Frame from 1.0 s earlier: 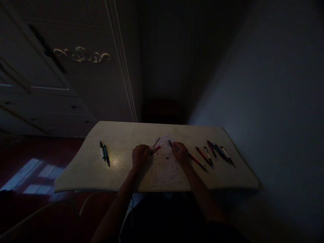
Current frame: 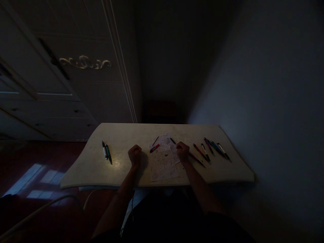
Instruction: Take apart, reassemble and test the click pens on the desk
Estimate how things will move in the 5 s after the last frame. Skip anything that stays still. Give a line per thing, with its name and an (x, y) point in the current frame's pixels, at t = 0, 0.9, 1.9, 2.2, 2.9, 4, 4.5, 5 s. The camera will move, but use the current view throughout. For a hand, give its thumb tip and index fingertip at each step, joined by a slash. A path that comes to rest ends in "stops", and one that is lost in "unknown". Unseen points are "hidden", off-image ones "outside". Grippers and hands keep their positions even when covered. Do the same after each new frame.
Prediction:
left hand: (140, 152)/(142, 152) (141, 153)/(142, 155) (154, 148)/(154, 147) (151, 147)/(152, 147) (150, 147)/(152, 148) (148, 147)/(150, 146) stops
right hand: (179, 150)/(178, 150) (177, 151)/(177, 153) (176, 152)/(174, 153) (176, 152)/(174, 153) (176, 152)/(174, 152) (163, 144)/(161, 139) (167, 141)/(166, 141) (169, 138)/(167, 138)

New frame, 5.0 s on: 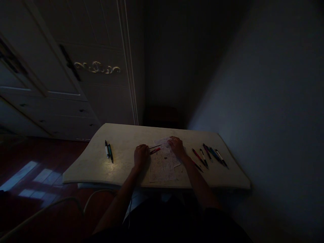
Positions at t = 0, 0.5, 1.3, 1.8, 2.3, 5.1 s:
red pen barrel: (155, 151) (155, 151) (155, 151) (155, 152) (146, 153) (150, 160)
left hand: (147, 148)/(149, 149) (146, 149)/(148, 147) (151, 149)/(151, 147) (153, 152)/(153, 152) (146, 154)/(146, 153) unknown
right hand: (169, 142)/(167, 142) (172, 145)/(171, 144) (169, 156)/(167, 154) (169, 149)/(167, 147) (166, 153)/(164, 151) unknown

